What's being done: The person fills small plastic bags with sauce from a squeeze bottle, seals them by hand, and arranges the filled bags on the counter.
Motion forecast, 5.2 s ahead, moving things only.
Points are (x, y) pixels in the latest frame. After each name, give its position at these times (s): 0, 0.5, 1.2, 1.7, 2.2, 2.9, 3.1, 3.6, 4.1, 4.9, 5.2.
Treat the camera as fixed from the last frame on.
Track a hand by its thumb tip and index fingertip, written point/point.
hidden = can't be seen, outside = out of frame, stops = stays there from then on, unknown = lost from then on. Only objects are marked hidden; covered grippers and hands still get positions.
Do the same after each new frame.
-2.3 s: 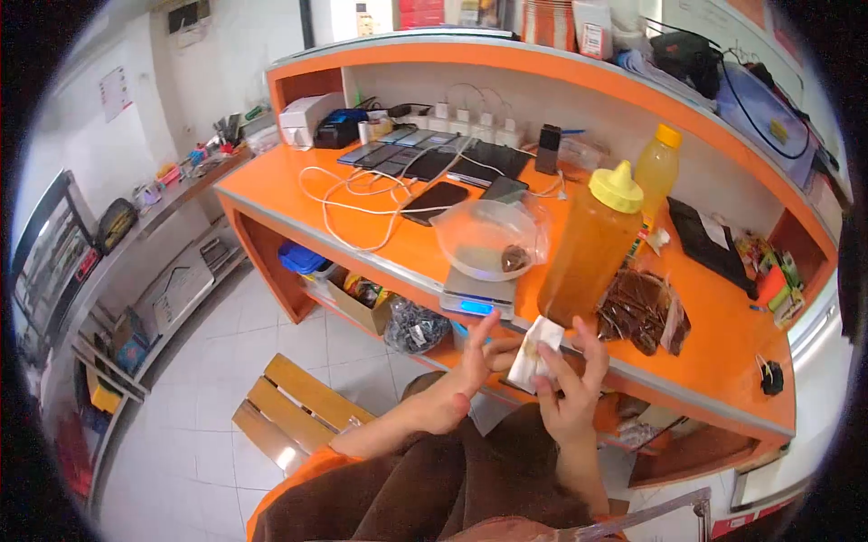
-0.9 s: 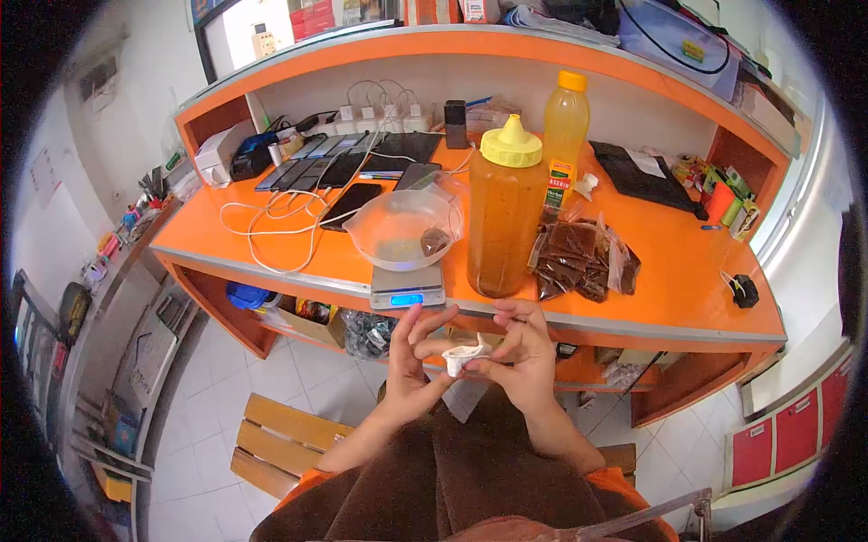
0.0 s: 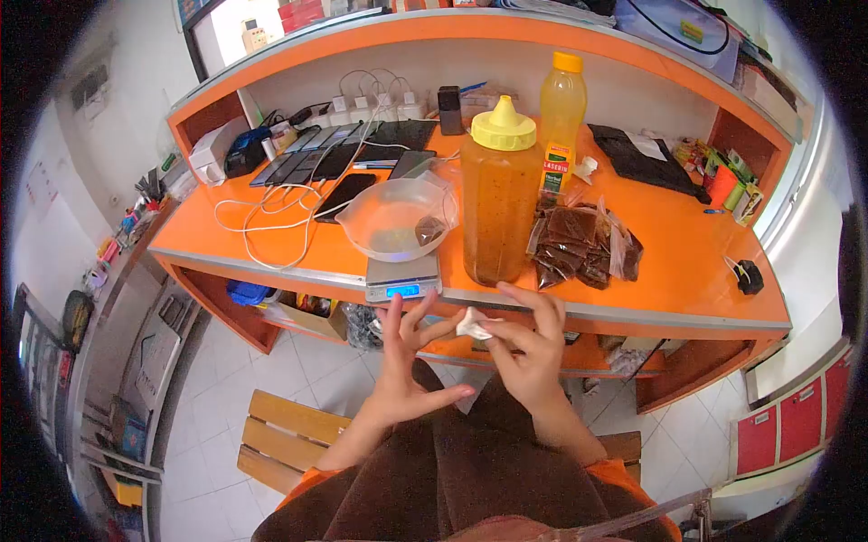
white tissue: (473, 324) (492, 322) (526, 331) (694, 202) (648, 201) stops
pack of small clear zip bags: hidden (338, 450) (338, 450) (354, 455) (331, 409) (427, 388) (427, 384) (425, 378) stops
left hand: (472, 393)/(394, 295) (492, 399)/(449, 311) (460, 446)/(428, 355) (355, 441)/(329, 421) (352, 415)/(312, 399) (441, 400)/(416, 368) (436, 399)/(413, 365) (437, 398)/(415, 359) (438, 399)/(417, 361) (445, 399)/(444, 367) (440, 397)/(435, 362)
right hand: (491, 337)/(489, 324) (488, 332)/(492, 324) (468, 362)/(476, 355) (688, 216)/(695, 205) (536, 335)/(537, 314) (451, 394)/(449, 384) (452, 387)/(452, 377) (453, 381)/(453, 373) (447, 383)/(446, 374) (451, 378)/(453, 369) (466, 363)/(469, 357)

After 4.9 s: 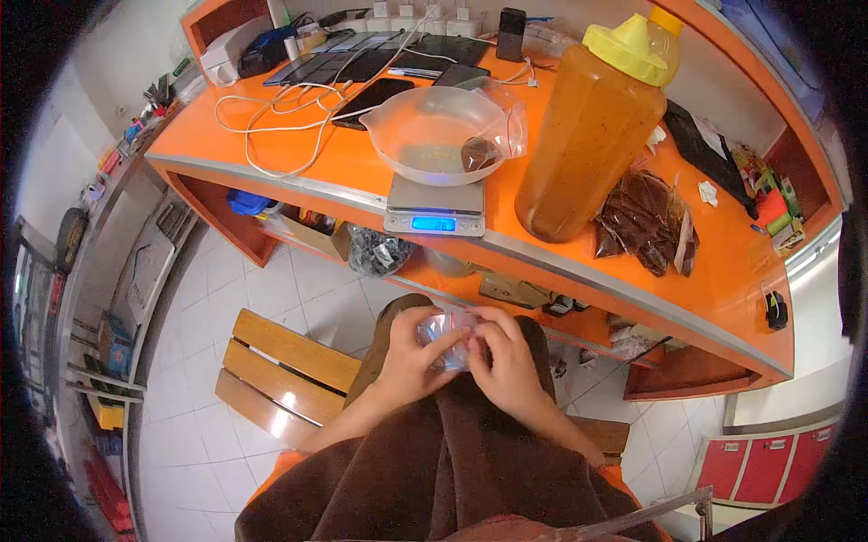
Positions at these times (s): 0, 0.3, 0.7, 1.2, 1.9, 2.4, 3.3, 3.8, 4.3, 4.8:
pack of small clear zip bags: (443, 339) (443, 333) (439, 335) (387, 367) (333, 398) stops
small clear zip bag: hidden (479, 325) (477, 325) (496, 312) (457, 383) (456, 337) (464, 323) (464, 343) (479, 333) (437, 278)
left hand: (457, 364)/(465, 329) (452, 360)/(456, 321) (444, 362)/(447, 322) (350, 379)/(334, 358) (468, 364)/(491, 341) (433, 330)/(422, 313) (459, 351)/(456, 346) (447, 348)/(437, 344) (477, 349)/(500, 294) (467, 328)/(452, 235)
right hand: (472, 344)/(476, 333) (494, 330)/(499, 323) (489, 326)/(491, 309) (495, 318)/(475, 312) (475, 362)/(464, 345) (489, 340)/(514, 342) (470, 357)/(475, 345) (479, 353)/(485, 336) (491, 343)/(497, 308) (571, 172)/(652, 133)

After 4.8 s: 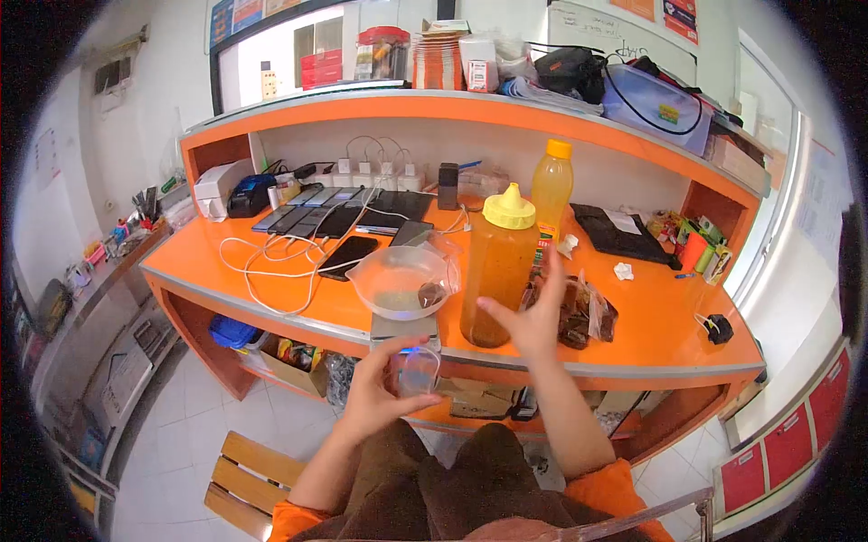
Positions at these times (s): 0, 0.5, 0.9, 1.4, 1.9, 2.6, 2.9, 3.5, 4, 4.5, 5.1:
large orange squeeze bottle with yellow nozzle: (499, 271) (505, 266) (515, 233) (514, 227) (513, 234) (494, 262) stops
small clear zip bag: (433, 291) (433, 291) (433, 291) (433, 291) (433, 291) (433, 291) (435, 285) (431, 240) (439, 367) (444, 418) (458, 418)
small clear zip bag: (414, 371) (400, 371) (417, 378) (421, 377) (408, 353) (395, 299) stops
left hand: (437, 400)/(420, 344) (403, 384)/(415, 328) (417, 370)/(442, 334) (411, 360)/(443, 331) (401, 334)/(427, 310) (403, 299)/(379, 278) (441, 290)/(414, 274) (417, 229)/(421, 224) (435, 362)/(433, 344) (430, 416)/(431, 415) (442, 416)/(444, 413)
right hand: (485, 295)/(533, 256) (520, 276)/(502, 231) (519, 249)/(484, 234) (513, 246)/(483, 229) (527, 249)/(500, 204) (472, 284)/(522, 235) (472, 282)/(529, 234) (482, 285)/(550, 237) (453, 377)/(447, 364) (470, 411)/(462, 409) (478, 414)/(480, 409)

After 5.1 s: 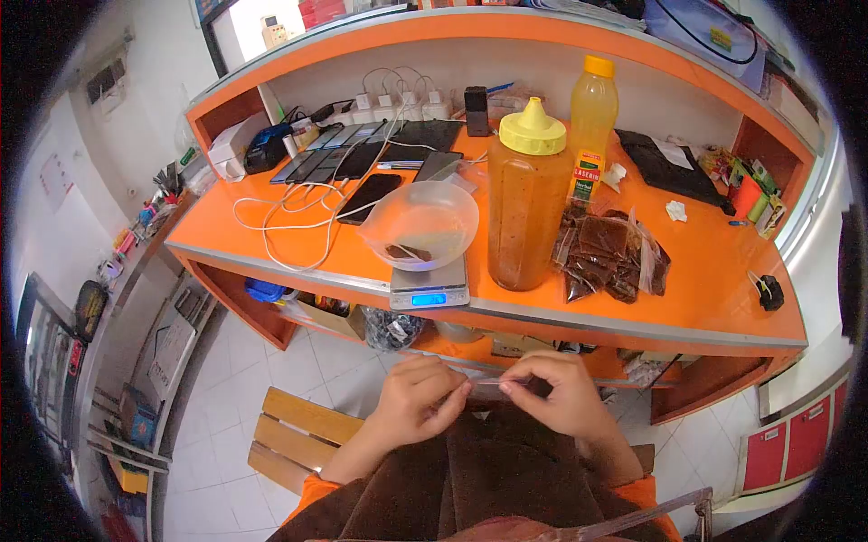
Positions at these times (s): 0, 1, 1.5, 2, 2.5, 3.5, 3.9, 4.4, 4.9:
small clear zip bag: (484, 389) (601, 238) (601, 238) (601, 238) (601, 238) hidden hidden hidden hidden
small clear zip bag: (408, 251) (468, 301) (485, 350) (488, 373) (519, 366) (622, 250) stops
small clear zip bag: hidden hidden hidden hidden hidden (472, 336) (478, 353) (481, 370) (407, 349)
left hand: (464, 389)/(466, 386) (439, 294)/(449, 272) (466, 339)/(469, 338) (470, 370)/(470, 371) (486, 357)/(483, 354) (469, 353)/(451, 331) (482, 372)/(471, 373) (487, 393)/(487, 358) (436, 378)/(394, 299)
right hand: (505, 389)/(507, 382) (480, 311)/(484, 275) (508, 337)/(494, 332) (485, 367)/(484, 358) (542, 348)/(543, 345) (508, 369)/(515, 361) (495, 376)/(506, 371) (493, 382)/(493, 359) (511, 231)/(546, 174)

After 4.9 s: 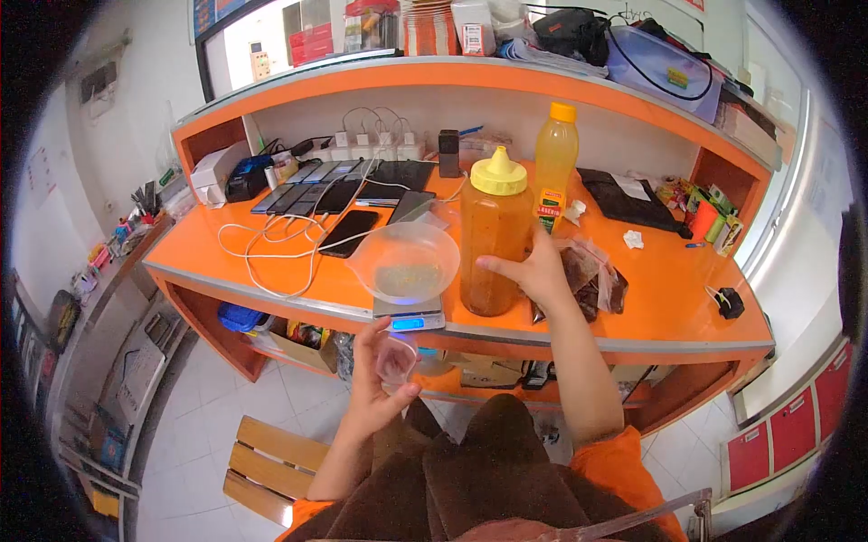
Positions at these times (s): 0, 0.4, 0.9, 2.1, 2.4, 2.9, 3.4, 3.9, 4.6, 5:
large orange squeeze bottle with yellow nozzle: (495, 240) (510, 265) (485, 187) (434, 194) (437, 199) (423, 205) (423, 250) (419, 258) (465, 238) (539, 202)
small clear zip bag: (395, 362) (392, 347) (407, 355) (410, 374) (410, 375) (410, 376) (407, 394) (402, 399) (411, 390) (443, 339)
left hand: (422, 387)/(382, 319) (386, 370)/(381, 306) (370, 324)/(449, 306) (370, 336)/(461, 312) (368, 343)/(463, 319) (371, 348)/(463, 323) (370, 370)/(457, 340) (364, 377)/(455, 342) (378, 362)/(458, 338) (438, 292)/(471, 271)
right hand: (484, 259)/(513, 211) (484, 307)/(520, 235) (495, 221)/(445, 211) (435, 242)/(416, 234) (440, 238)/(410, 235) (418, 241)/(396, 247) (419, 275)/(397, 284) (417, 287)/(396, 293) (464, 267)/(428, 272) (560, 226)/(521, 180)

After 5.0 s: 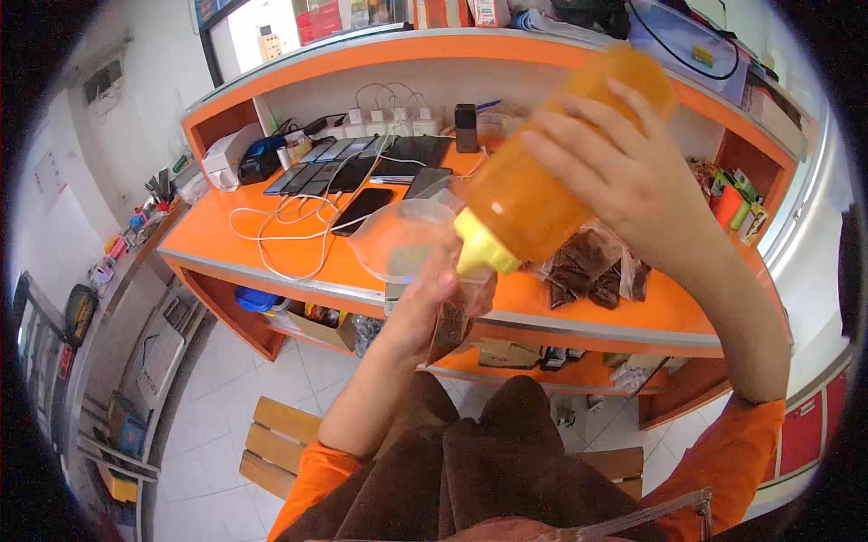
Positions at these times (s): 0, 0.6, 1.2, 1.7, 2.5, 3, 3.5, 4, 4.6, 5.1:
large orange squeeze bottle with yellow nozzle: (563, 165) (703, 237) (692, 228) (695, 225) (695, 225) (695, 225) (695, 225) (706, 209) (722, 195) (722, 195)
small clear zip bag: (456, 320) (404, 233) (406, 261) (411, 252) (530, 323) (553, 257) (556, 148) (538, 238) (612, 252) (645, 310)
left hand: (448, 267)/(488, 244) (434, 248)/(400, 196) (396, 298)/(372, 235) (399, 246)/(395, 237) (513, 315)/(513, 311) (544, 262)/(545, 254) (532, 142)/(533, 139) (530, 235)/(536, 229) (607, 257)/(614, 245) (633, 306)/(641, 289)
right hand: (587, 194)/(541, 138) (702, 235)/(728, 223) (687, 236)/(718, 222) (617, 251)/(643, 217) (548, 315)/(534, 312) (560, 257)/(557, 250) (691, 226)/(713, 211) (689, 218)/(717, 212) (626, 252)/(620, 249) (646, 259)/(646, 252)

